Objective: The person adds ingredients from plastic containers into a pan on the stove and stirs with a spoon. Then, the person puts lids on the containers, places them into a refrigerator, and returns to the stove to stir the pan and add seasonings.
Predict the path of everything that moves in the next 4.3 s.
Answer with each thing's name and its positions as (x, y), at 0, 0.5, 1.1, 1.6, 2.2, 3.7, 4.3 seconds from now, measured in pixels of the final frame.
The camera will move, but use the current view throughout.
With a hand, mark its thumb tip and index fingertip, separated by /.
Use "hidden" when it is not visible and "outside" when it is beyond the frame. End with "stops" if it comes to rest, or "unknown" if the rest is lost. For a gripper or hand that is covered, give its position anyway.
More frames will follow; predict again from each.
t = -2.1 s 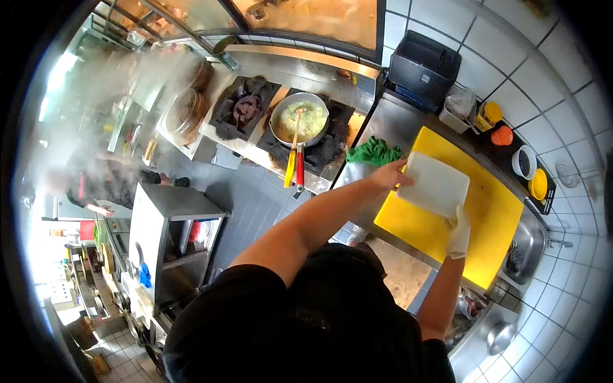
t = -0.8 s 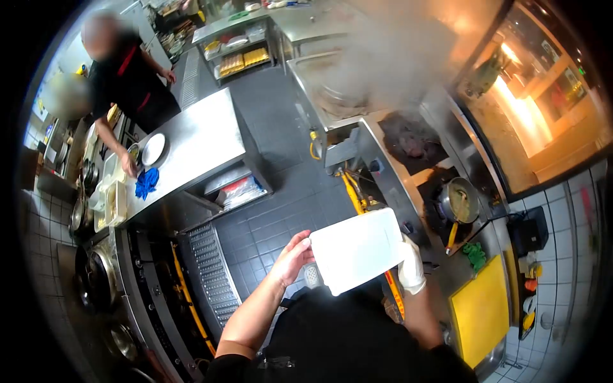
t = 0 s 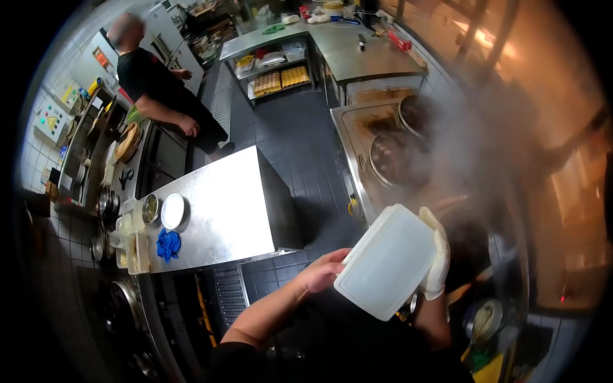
plastic container with translucent lid: (387, 262) (384, 148) (305, 58) (251, 48) (221, 48) (240, 31) (247, 37)
plastic container with white lid: (369, 244) (374, 133) (295, 56) (246, 53) (212, 54) (219, 41) (220, 41)
left hand: (347, 268)/(360, 255) (350, 143)/(365, 151) (285, 74)/(297, 75) (243, 61)/(246, 63) (217, 57)/(220, 62) (216, 44)/(217, 46) (217, 43)/(218, 45)
right hand: (438, 233)/(427, 215) (427, 134)/(422, 127) (316, 36)/(322, 37) (256, 39)/(257, 39) (225, 39)/(225, 42) (245, 29)/(246, 28) (252, 34)/(257, 34)

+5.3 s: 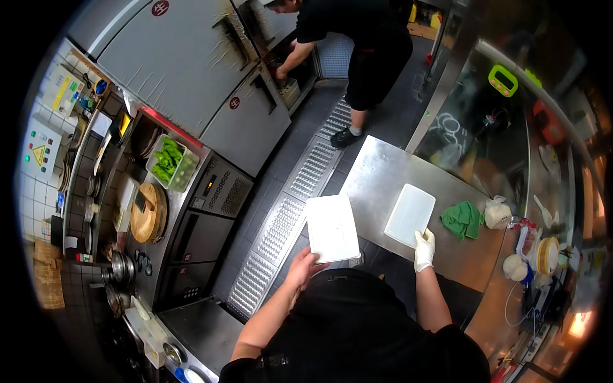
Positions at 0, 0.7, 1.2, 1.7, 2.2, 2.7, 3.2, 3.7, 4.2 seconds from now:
plastic container with white lid: (332, 229) (338, 230) (339, 230) (340, 231) (340, 231) (339, 232) (339, 232) (341, 232) (343, 220)
left hand: (317, 256)/(322, 247) (321, 257)/(326, 248) (323, 257)/(327, 248) (323, 257)/(328, 247) (323, 257)/(327, 247) (321, 258)/(325, 249) (321, 259)/(325, 248) (322, 259)/(327, 249) (320, 243)/(330, 240)

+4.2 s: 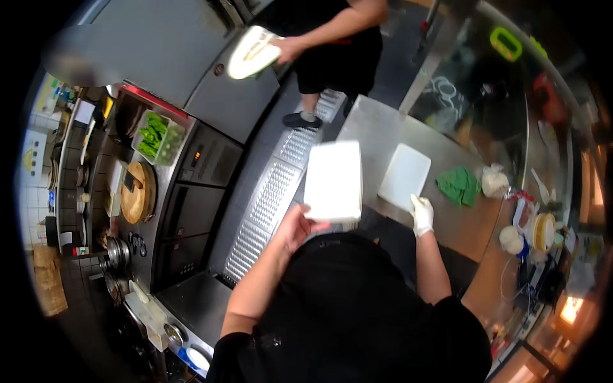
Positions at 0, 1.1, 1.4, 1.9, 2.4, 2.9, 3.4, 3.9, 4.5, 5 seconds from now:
plastic container with translucent lid: (404, 177) (397, 148) (394, 130) (394, 130) (394, 130) hidden hidden hidden hidden (390, 130)
plastic container with white lid: (333, 182) (319, 142) (306, 152) (282, 111) (240, 102) (213, 77) (229, 26) outside hidden hidden
left hand: (309, 207)/(321, 204) (295, 170)/(307, 165) (287, 178)/(297, 174) (263, 131)/(274, 131) (224, 120)/(234, 117) (204, 94)/(210, 90) (225, 32)/(229, 35) outside (249, 14)/(244, 19) (357, 107)/(375, 116)
right hand: (412, 196)/(413, 199) (403, 165)/(405, 171) (402, 143)/(424, 140) (326, 174)/(340, 153) (318, 170)/(339, 143) (236, 2)/outside outside outside outside (252, 43)/(243, 53)

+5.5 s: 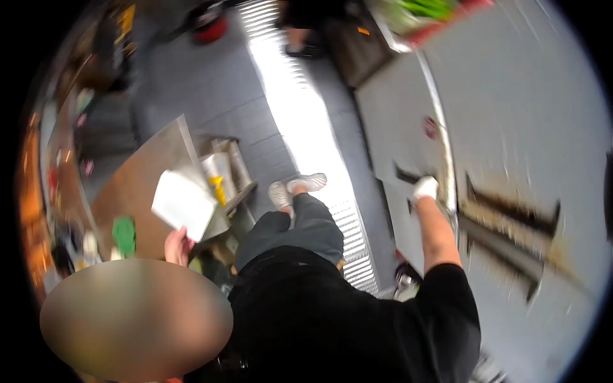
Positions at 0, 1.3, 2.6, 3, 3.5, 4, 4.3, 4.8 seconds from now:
plastic container with translucent lid: (185, 203) (363, 229) (441, 104) hidden hidden hidden hidden hidden
lower left grey refrigerator door: (404, 129) (330, 140) (329, 126) (379, 133) (402, 112) (402, 112) (402, 112) hidden
left hand: (183, 225)/(184, 227) (352, 211)/(359, 199) (319, 144)/(310, 130) (350, 183)/(340, 155) (216, 199)/(185, 186) (213, 199)/(184, 185) (183, 172)/(166, 183) (168, 161)/(157, 182)
right hand: (418, 191)/(420, 192) (383, 203)/(377, 197) (457, 113)/(449, 105) (425, 209)/(424, 209) (411, 212)/(408, 212) (350, 116)/(354, 111) (286, 62)/(294, 57) (203, 12)/(212, 10)

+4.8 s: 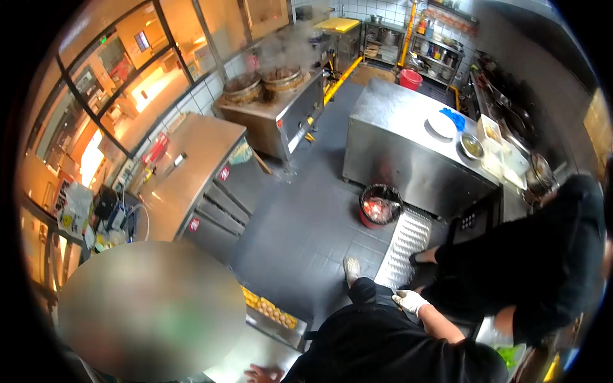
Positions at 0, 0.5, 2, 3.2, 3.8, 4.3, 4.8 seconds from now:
left hand: (275, 370)/(253, 365) (300, 253)/(296, 255) (353, 43)/(352, 42) (333, 21)/(332, 21) (334, 20)/(332, 19) (333, 19)/(332, 18) (331, 24)/(329, 22)
right hand: (394, 298)/(398, 291) (376, 170)/(379, 170) (376, 47)/(379, 49) (393, 41)/(393, 43) (380, 40)/(381, 43) (352, 28)/(350, 30) (333, 25)/(331, 28)

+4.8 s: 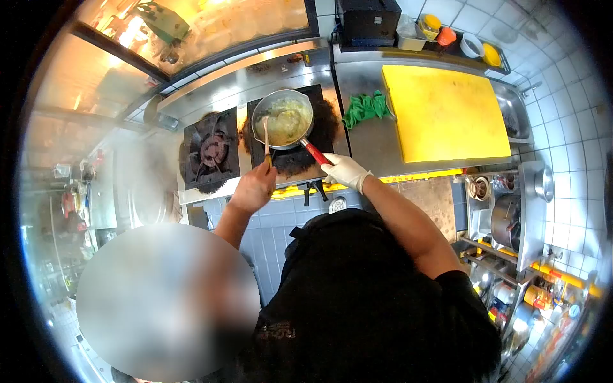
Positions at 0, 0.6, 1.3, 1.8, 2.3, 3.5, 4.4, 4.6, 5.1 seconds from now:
spoon with yellow handle: (267, 151) (282, 139) (283, 141) (296, 151) (280, 142) hidden hidden hidden hidden
left hand: (272, 183)/(271, 176) (287, 161)/(288, 149) (290, 170)/(289, 162) (299, 173)/(299, 165) (293, 163)/(291, 162) (346, 176)/(326, 152) (444, 160)/(449, 126) (452, 160)/(448, 126) (457, 159)/(447, 126)
right hand: (322, 166)/(321, 159) (322, 170)/(320, 159) (325, 169)/(321, 159) (328, 170)/(323, 162) (327, 171)/(324, 161) (422, 249)/(423, 249) (470, 205)/(468, 206) (477, 196)/(474, 197) (477, 203)/(473, 204)

